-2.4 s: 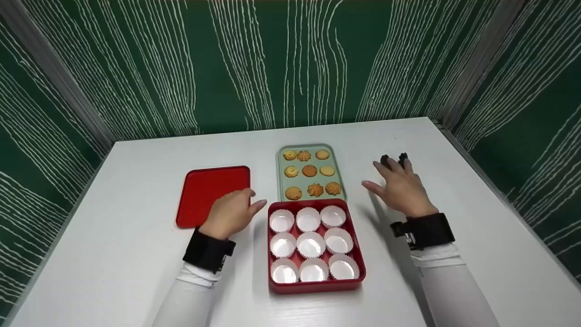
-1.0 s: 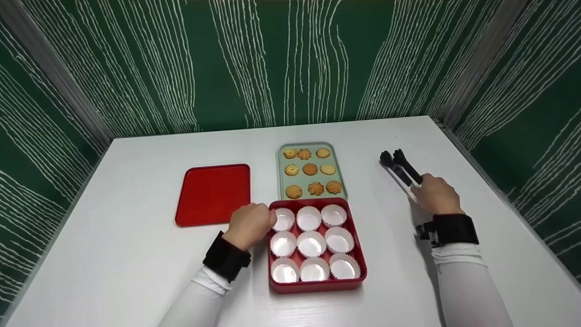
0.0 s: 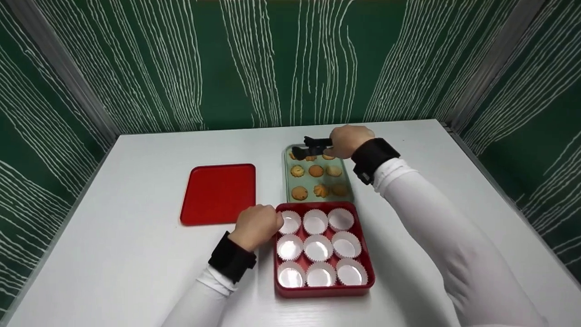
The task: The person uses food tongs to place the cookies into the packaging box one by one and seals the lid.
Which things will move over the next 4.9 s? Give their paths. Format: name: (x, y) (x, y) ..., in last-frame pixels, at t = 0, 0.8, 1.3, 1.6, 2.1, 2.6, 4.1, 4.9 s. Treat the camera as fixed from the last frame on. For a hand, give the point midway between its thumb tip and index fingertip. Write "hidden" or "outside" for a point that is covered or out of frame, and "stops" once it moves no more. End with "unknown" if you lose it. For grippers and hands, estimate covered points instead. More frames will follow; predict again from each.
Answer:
black food tongs: (320, 148) (308, 146) (307, 147) (306, 147) (314, 141) (330, 171) (313, 219) (330, 189)
yellow swirl cookie: (295, 156) (295, 156) (296, 156) (296, 156) hidden hidden (288, 222) (289, 230)
left hand: (285, 221) (284, 220) (283, 219) (284, 221) (283, 244) (288, 250) stops
right hand: (345, 151) (330, 146) (331, 146) (331, 145) (341, 142) (362, 175) (343, 217) (360, 189)

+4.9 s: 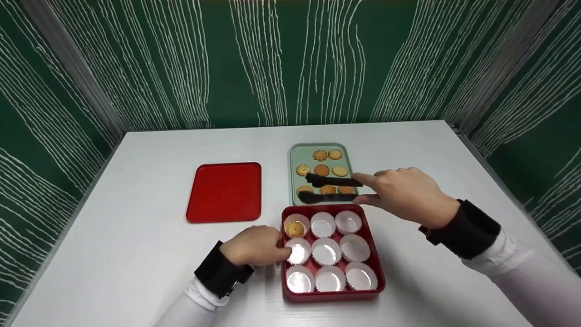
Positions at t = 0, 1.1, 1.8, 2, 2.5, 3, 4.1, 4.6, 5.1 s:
black food tongs: (337, 189) (338, 148) (331, 149) (330, 150) (330, 150) (329, 150) (332, 151) (335, 148) (341, 156)
right hand: (367, 189) (366, 151) (358, 149) (357, 149) (355, 149) (354, 148) (359, 148) (363, 146) (374, 157)

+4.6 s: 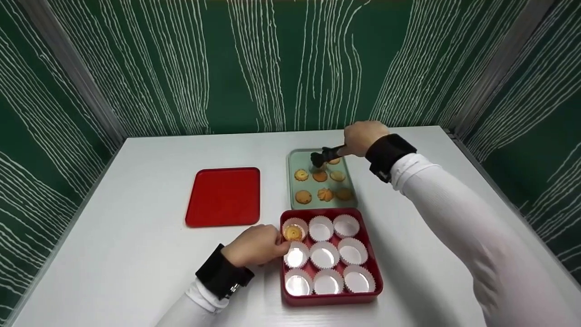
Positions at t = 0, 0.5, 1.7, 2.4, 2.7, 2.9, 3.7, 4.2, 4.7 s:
black food tongs: (332, 153) (338, 161) (346, 218) (342, 221) (341, 221) (344, 212) (360, 164) (355, 158) (349, 162)
right hand: (360, 151) (371, 162) (379, 220) (374, 222) (373, 221) (374, 212) (384, 169) (376, 168) (370, 171)

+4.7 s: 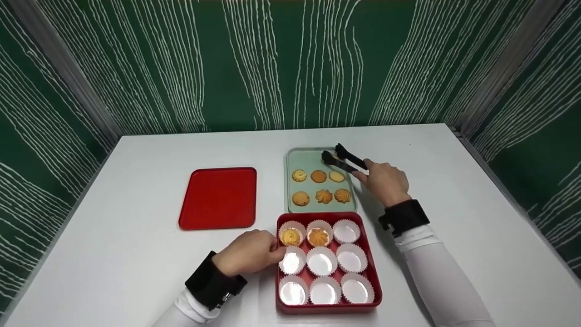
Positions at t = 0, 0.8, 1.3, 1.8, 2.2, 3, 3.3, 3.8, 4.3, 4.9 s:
black food tongs: (349, 163) (350, 164) (348, 165) (347, 165) (354, 167) (374, 228) (372, 230) (372, 229) (374, 230) (375, 204)
plain round golden cookie: (332, 159) (334, 157) (331, 157) hidden hidden (346, 227) (345, 229) (346, 229) (344, 237) (344, 237)
right hand: (371, 172) (372, 172) (374, 175) (369, 173) (381, 177) (409, 233) (406, 234) (404, 232) (404, 231) (409, 208)

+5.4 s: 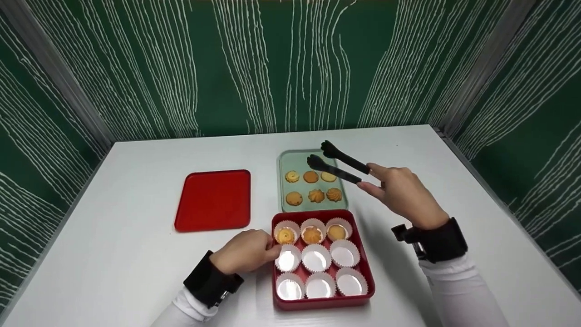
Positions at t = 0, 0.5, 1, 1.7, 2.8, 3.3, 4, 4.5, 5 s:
black food tongs: (347, 168) (324, 169) (314, 177) (323, 175) (314, 177) (323, 176) (326, 176) (337, 201) (326, 243)
yellow swirl cookie: (292, 176) (292, 176) (292, 176) (300, 168) (293, 171) (301, 171) hidden hidden (287, 245)
right hand: (374, 179) (351, 179) (339, 186) (349, 184) (340, 185) (350, 184) (355, 186) (370, 206) (359, 242)

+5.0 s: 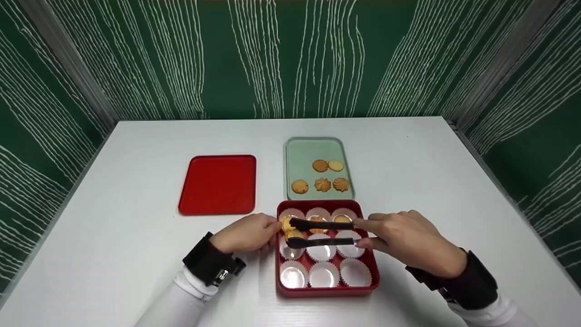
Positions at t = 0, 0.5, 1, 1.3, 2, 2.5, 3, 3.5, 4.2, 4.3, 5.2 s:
black food tongs: (332, 233) (330, 241) (353, 197) (364, 177) (345, 166) (343, 166) (343, 166) (351, 166) (358, 229) (357, 235) (356, 234)
yellow swirl cookie: (294, 234) (292, 245) stops
round brown cookie: (320, 165) (320, 165) (320, 165) (320, 165) (320, 165) (323, 162) (323, 161) (320, 187) (316, 227) (315, 233) (314, 248)
right hand: (367, 234) (362, 240) (387, 207) (396, 191) (374, 177) (374, 176) (373, 174) (384, 177) (392, 233) stops

